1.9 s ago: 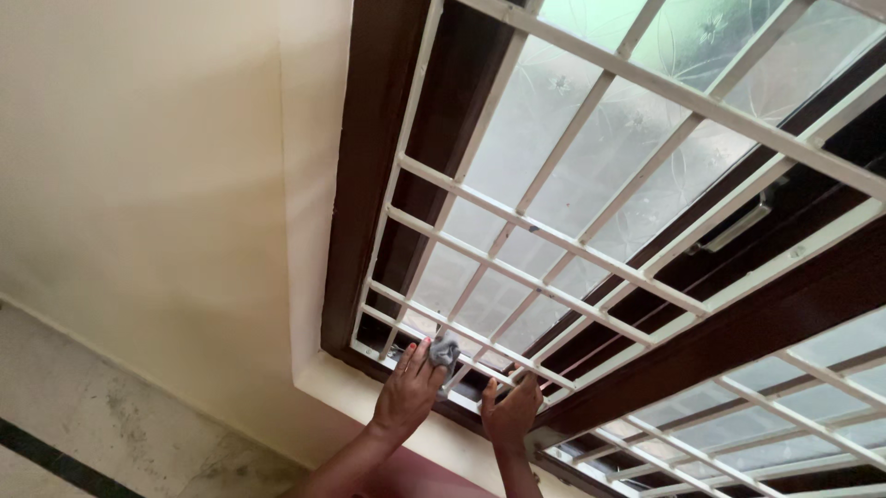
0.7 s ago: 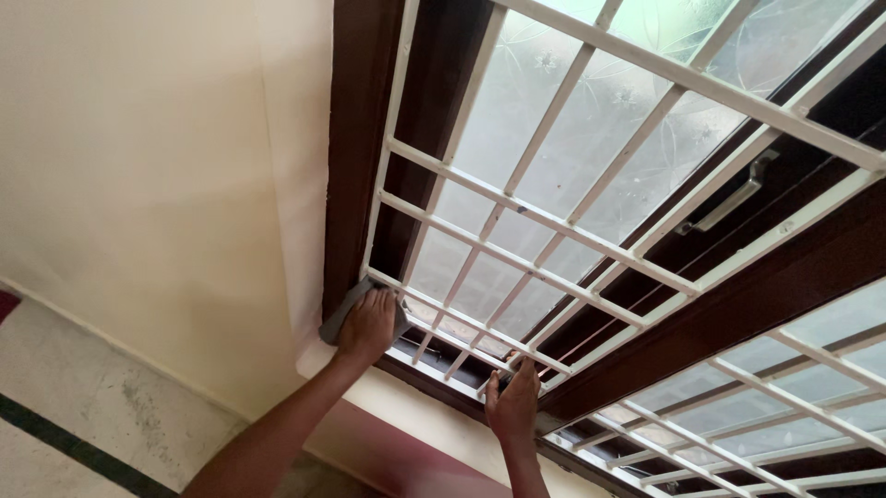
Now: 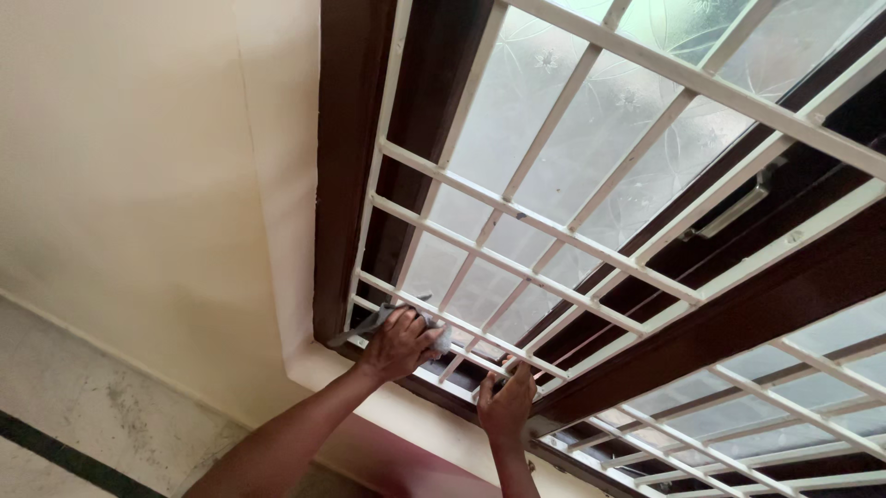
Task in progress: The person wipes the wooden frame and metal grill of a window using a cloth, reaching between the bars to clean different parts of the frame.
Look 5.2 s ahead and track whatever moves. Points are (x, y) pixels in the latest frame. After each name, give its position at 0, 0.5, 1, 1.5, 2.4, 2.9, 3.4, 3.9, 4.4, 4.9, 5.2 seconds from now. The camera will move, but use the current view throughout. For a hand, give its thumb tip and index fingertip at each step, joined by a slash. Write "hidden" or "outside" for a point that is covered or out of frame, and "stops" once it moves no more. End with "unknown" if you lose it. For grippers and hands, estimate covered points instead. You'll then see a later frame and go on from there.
grey cleaning cloth: (395, 326) (410, 333) (402, 326) (435, 350) (449, 392) (499, 389) (508, 375) (472, 370) (433, 365) (476, 378) (381, 337)
left hand: (438, 352)/(438, 328) (445, 330)/(453, 313) (425, 358)/(434, 335) (487, 366)/(489, 349) (457, 388)/(465, 361) (400, 314)/(394, 284) (417, 307)/(412, 281) (407, 318)/(397, 295) (412, 305)/(401, 287) (416, 316)/(401, 294) (412, 320)/(399, 297)
right hand: (489, 373)/(516, 354) (485, 370)/(510, 351) (485, 373)/(508, 356) (484, 367)/(511, 354) (463, 413)/(502, 381) (523, 400)/(522, 381) (509, 400)/(519, 386) (364, 334)/(370, 313) (444, 367)/(446, 359) (466, 386)/(485, 376) (371, 337)/(380, 324)

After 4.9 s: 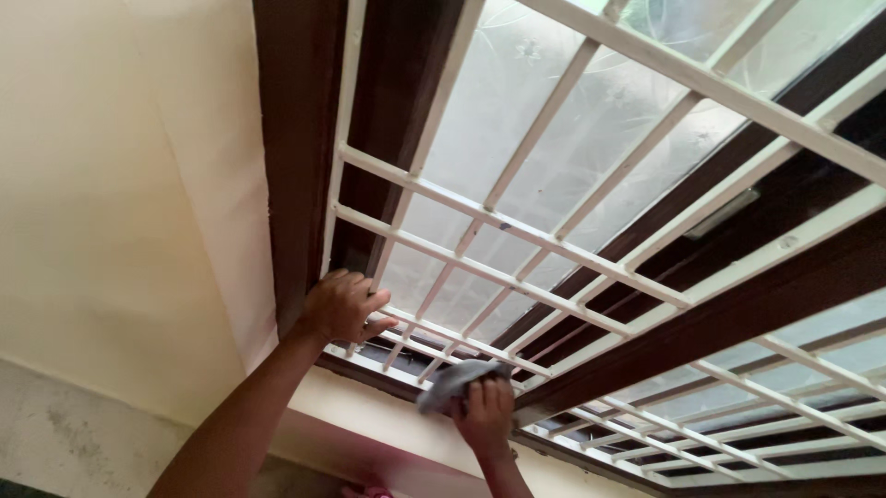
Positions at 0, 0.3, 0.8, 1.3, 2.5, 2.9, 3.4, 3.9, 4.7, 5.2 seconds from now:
grey cleaning cloth: (461, 382) (360, 346) (358, 353) (494, 402) (478, 410) (454, 417) (463, 409) (453, 412) (455, 394) (452, 386)
right hand: (452, 391)/(471, 380) (350, 347)/(358, 333) (380, 355)/(379, 348) (506, 406)/(508, 390) (492, 426)/(497, 428) (439, 425)/(450, 415) (483, 388)/(487, 403) (451, 403)/(465, 376) (482, 394)/(485, 382) (460, 392)/(465, 381)

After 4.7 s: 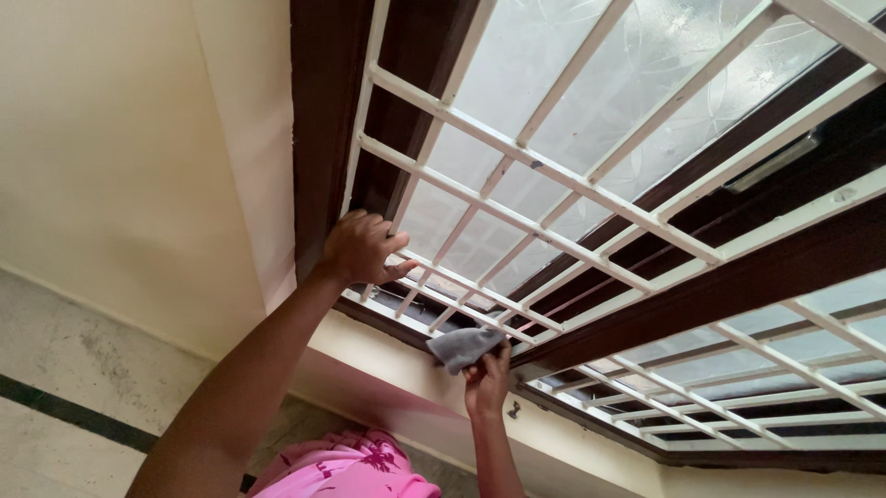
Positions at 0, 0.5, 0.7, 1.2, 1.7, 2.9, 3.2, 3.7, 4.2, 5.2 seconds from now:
grey cleaning cloth: (464, 347) (459, 340) (466, 352) (443, 356) (443, 369) (424, 357) (413, 347) (414, 340) (370, 338) (334, 361)
left hand: (415, 265)/(395, 242) (413, 265)/(394, 244) (414, 265)/(393, 244) (415, 269)/(393, 248) (411, 269)/(392, 248) (411, 273)/(391, 249) (410, 272)/(390, 250) (387, 326)/(384, 283) (339, 326)/(359, 305) (323, 334)/(327, 321)
right hand: (490, 348)/(494, 337) (468, 346)/(473, 336) (461, 378)/(463, 364) (434, 371)/(442, 350) (432, 371)/(447, 356) (405, 391)/(406, 383) (400, 369)/(395, 358) (405, 365)/(404, 370) (452, 341)/(464, 324) (430, 332)/(439, 310)

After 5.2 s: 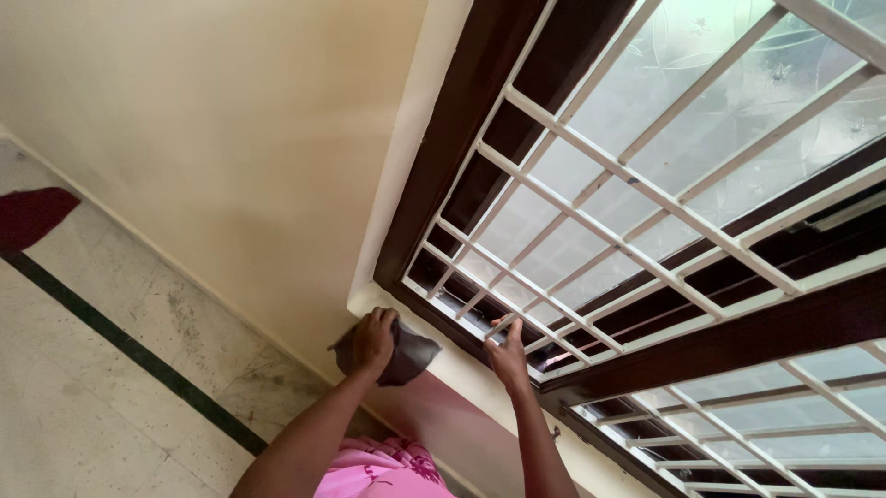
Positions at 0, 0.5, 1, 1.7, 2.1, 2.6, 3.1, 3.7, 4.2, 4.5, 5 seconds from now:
grey cleaning cloth: (395, 351) (397, 299) (403, 282) (406, 307) (410, 323) (424, 312) (445, 329) (458, 335) (467, 333) (462, 335) (461, 321)
left hand: (389, 325)/(394, 313) (420, 314)/(424, 287) (400, 304)/(418, 279) (405, 329)/(416, 301) (424, 351)/(420, 315) (441, 350)/(439, 318) (451, 321)/(455, 304) (461, 314)/(466, 304) (467, 305)/(469, 302) (462, 314)/(466, 304) (473, 305)/(475, 294)

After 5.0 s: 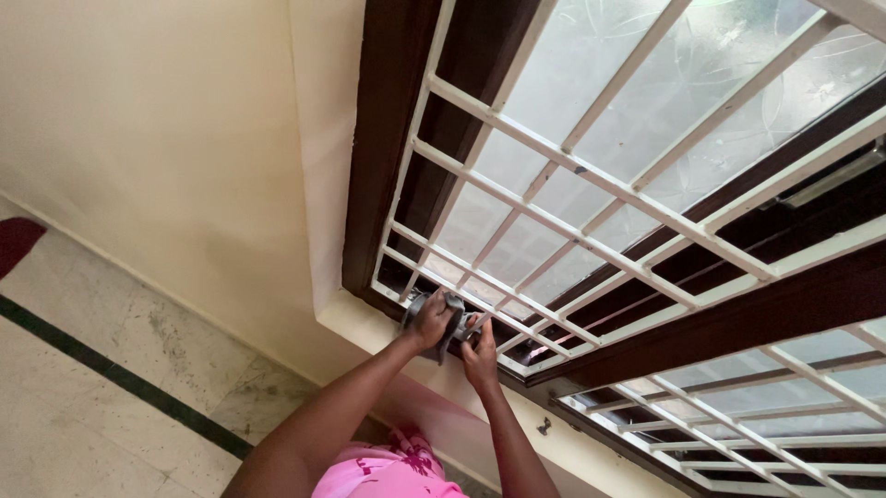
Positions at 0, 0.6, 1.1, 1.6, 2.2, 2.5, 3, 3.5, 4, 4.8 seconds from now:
grey cleaning cloth: (440, 320) (414, 310) (388, 305) (405, 285) (416, 291) (388, 296) (372, 300) (372, 314) (389, 321) (447, 331)
left hand: (452, 302)/(453, 291) (417, 324)/(428, 299) (412, 334)/(402, 300) (422, 282)/(415, 269) (414, 278)/(402, 258) (417, 288)/(411, 272) (386, 324)/(388, 300) (409, 349)/(408, 318) (426, 344)/(433, 326) (447, 329)/(445, 317)

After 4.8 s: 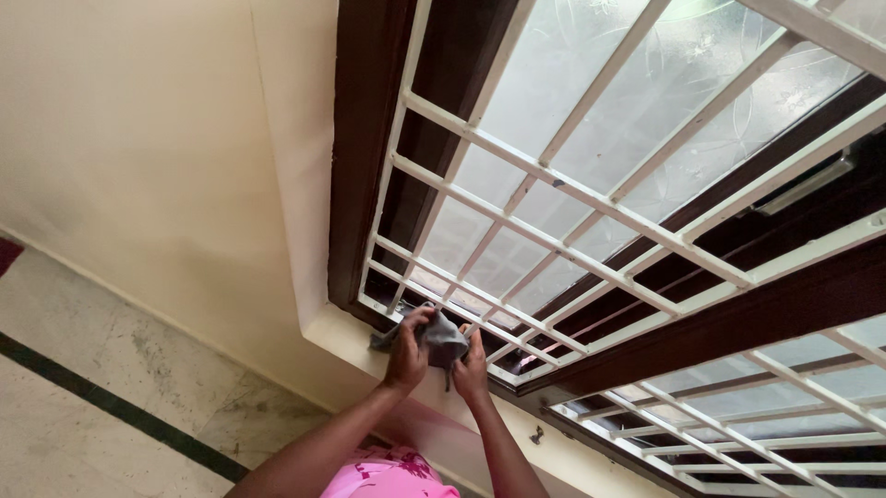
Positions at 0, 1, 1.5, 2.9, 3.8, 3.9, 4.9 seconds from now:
grey cleaning cloth: (436, 339) (407, 358) (409, 373) (405, 343) (415, 352) (419, 354) (442, 350)
left hand: (436, 336)/(433, 325) (415, 349)/(409, 340) (405, 343)/(400, 339) (444, 387)/(437, 341) (382, 335)/(380, 313) (388, 318)/(380, 297) (413, 298)/(412, 282)
right hand: (454, 350)/(459, 327) (458, 350)/(462, 329) (457, 353)/(462, 333) (457, 354)/(461, 329) (420, 358)/(442, 329) (420, 367)/(447, 332) (459, 349)/(468, 342)

